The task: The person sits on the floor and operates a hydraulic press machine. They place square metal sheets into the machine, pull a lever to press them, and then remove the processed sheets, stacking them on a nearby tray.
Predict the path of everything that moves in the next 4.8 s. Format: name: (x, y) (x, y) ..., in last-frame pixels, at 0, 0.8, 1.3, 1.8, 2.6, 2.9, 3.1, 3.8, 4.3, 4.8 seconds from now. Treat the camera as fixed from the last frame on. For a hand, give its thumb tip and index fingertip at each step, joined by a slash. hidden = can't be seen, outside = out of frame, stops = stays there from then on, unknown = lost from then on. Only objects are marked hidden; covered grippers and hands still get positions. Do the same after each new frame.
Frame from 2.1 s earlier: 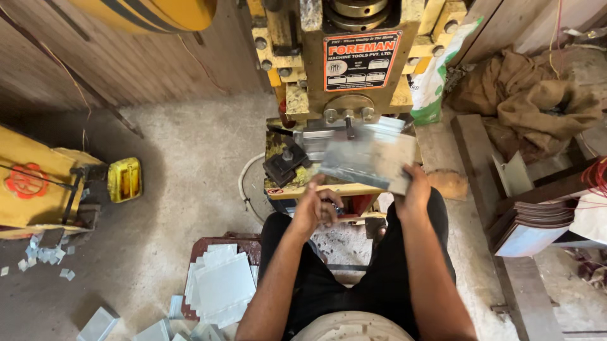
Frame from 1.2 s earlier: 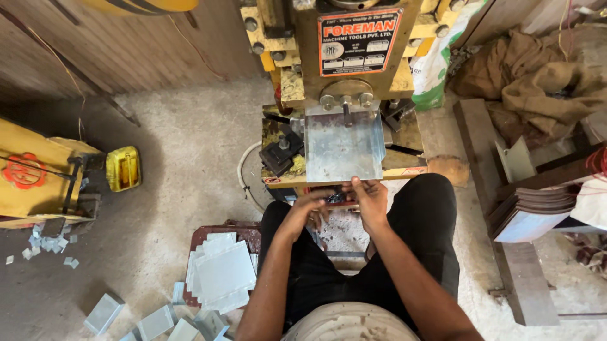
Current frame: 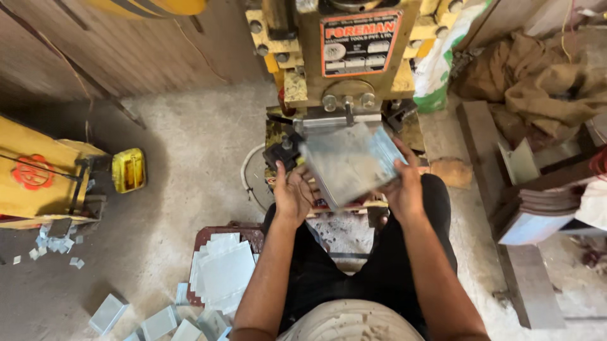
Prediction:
notched metal sheet folded into a tray: (351, 163) (345, 136) (357, 140) (337, 193) outside stops
notched metal sheet folded into a tray: (228, 274) (228, 274) (228, 274) (228, 274) (228, 274) (224, 273) (210, 263) (305, 158) (344, 162) (344, 154)
left hand: (282, 161)/(319, 156) (320, 163)/(300, 148) (326, 165)/(308, 141) (287, 220)/(292, 219) (227, 309)/(228, 311) (219, 293)/(219, 291) (197, 275)/(200, 282) (273, 197)/(274, 191) (305, 187)/(311, 187) (293, 173)/(311, 171)
right hand: (395, 158)/(393, 138) (363, 159)/(383, 130) (377, 157)/(382, 143) (356, 200)/(368, 175) (277, 245)/(272, 240) (288, 233)/(284, 228) (292, 230)/(287, 225) (329, 203)/(330, 191) (387, 183)/(390, 170) (396, 167)/(389, 161)

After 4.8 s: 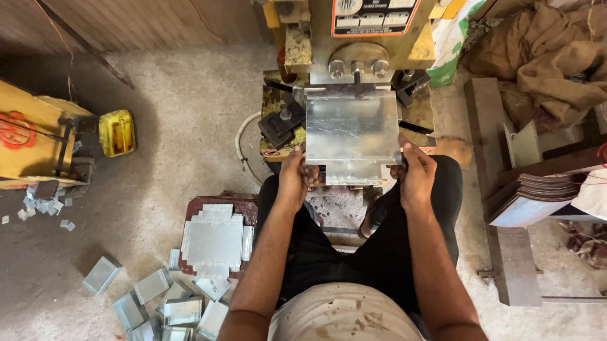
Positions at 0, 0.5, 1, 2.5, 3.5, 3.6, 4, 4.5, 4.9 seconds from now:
notched metal sheet folded into a tray: (352, 128) (352, 126) (350, 136) (365, 104) (349, 123) (350, 122) (354, 121) (348, 128) (359, 140)
left hand: (296, 146)/(314, 145) (290, 151)/(316, 139) (331, 164)/(328, 147) (289, 148)/(315, 141) (316, 148)/(312, 137) (314, 155)/(311, 144) (341, 173)/(347, 176) (340, 153)/(346, 172) (287, 139)/(319, 135)
right hand: (407, 146)/(399, 138) (393, 125)/(390, 126) (388, 191)/(377, 189) (429, 131)/(397, 132) (357, 156)/(353, 157) (357, 155)/(354, 155) (359, 159)/(370, 145) (407, 145)/(383, 144) (392, 143)/(403, 125)

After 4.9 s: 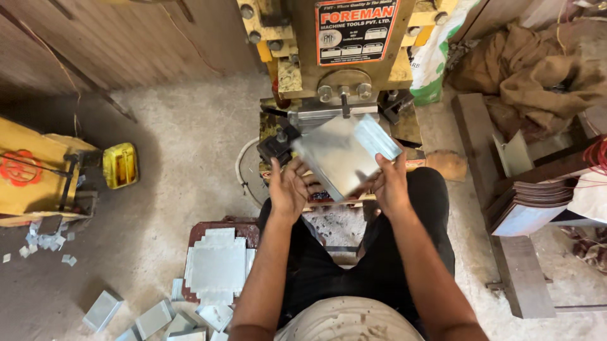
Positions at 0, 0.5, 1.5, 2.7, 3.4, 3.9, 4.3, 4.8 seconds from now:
notched metal sheet folded into a tray: (345, 154) (342, 130) (345, 158) (166, 257) stops
notched metal sheet folded into a tray: (217, 268) (217, 268) (217, 268) (217, 268) (219, 270) (209, 211) (312, 163) (342, 143)
left hand: (279, 158)/(310, 154) (318, 154)/(303, 134) (306, 173)/(319, 167) (221, 297)/(192, 299) (221, 286)/(227, 286) (192, 252)/(188, 249) (278, 198)/(289, 191) (300, 167)/(306, 157)
right hand: (378, 157)/(388, 140) (361, 157)/(382, 129) (404, 150)/(396, 141) (297, 235)/(293, 230) (296, 234)/(293, 232) (294, 238)/(286, 228) (340, 195)/(346, 178) (385, 167)/(389, 149)

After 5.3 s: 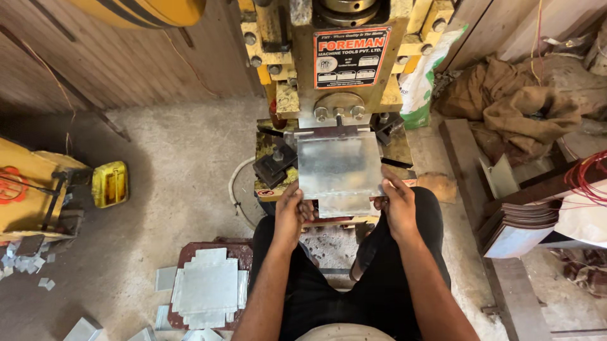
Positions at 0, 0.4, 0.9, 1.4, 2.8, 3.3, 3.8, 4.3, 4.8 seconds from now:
notched metal sheet folded into a tray: (340, 168) (340, 167) (363, 162) (349, 173) (368, 173) (338, 166) (339, 165) (339, 168) (336, 150)
left hand: (298, 191)/(304, 180) (285, 186)/(308, 184) (304, 193)/(324, 180) (318, 189)/(317, 186) (310, 187)/(335, 189) (317, 192)/(310, 182) (318, 192)/(310, 175) (342, 231)/(347, 225) (341, 164)/(345, 178)
right hand: (385, 181)/(381, 169) (402, 172)/(381, 171) (392, 180)/(390, 171) (401, 196)/(405, 179) (400, 186)/(398, 174) (351, 206)/(347, 210) (352, 195)/(348, 199) (352, 197)/(352, 200) (375, 188)/(358, 195)

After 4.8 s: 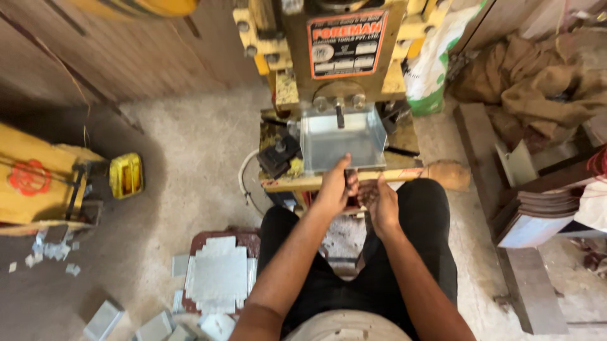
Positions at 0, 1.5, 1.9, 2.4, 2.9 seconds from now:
notched metal sheet folded into a tray: (342, 140) (337, 143) (347, 144) (359, 191) (273, 251)
left hand: (348, 155)/(351, 169) (315, 172)/(299, 164) (318, 163)/(301, 152) (319, 214)/(318, 204) (259, 261)/(261, 255)
right hand: (383, 178)/(365, 186) (360, 167)/(377, 145) (361, 166)/(383, 146) (404, 183)/(387, 175) (288, 254)/(286, 226)

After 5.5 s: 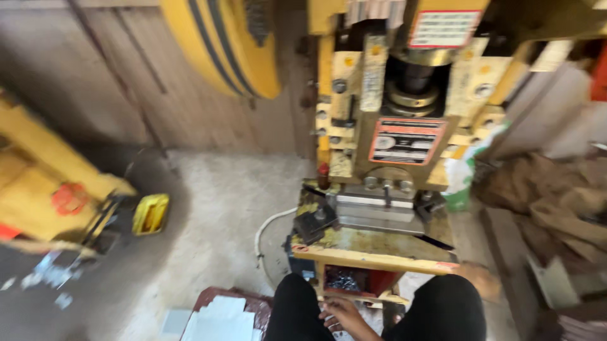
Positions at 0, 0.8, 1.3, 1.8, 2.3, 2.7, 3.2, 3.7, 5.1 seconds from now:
notched metal sheet with a small hole: (223, 324) outside (228, 298) (364, 257) (377, 233) (375, 230) (378, 216) (388, 232) (371, 226)
left hand: (231, 323)/(229, 327) outside (203, 316)/(199, 314) (313, 277)/(314, 271) (339, 259)/(340, 253) (337, 251)/(335, 236) (317, 240)/(337, 236) (342, 258)/(369, 250) (323, 240)/(336, 235)
right hand: (324, 302)/(321, 302) (315, 297)/(312, 300) (336, 299)/(329, 297) (385, 306)/(379, 293) (406, 267)/(417, 246) (415, 257)/(418, 239) (444, 243)/(420, 231) (398, 274)/(393, 265) (432, 248)/(405, 248)

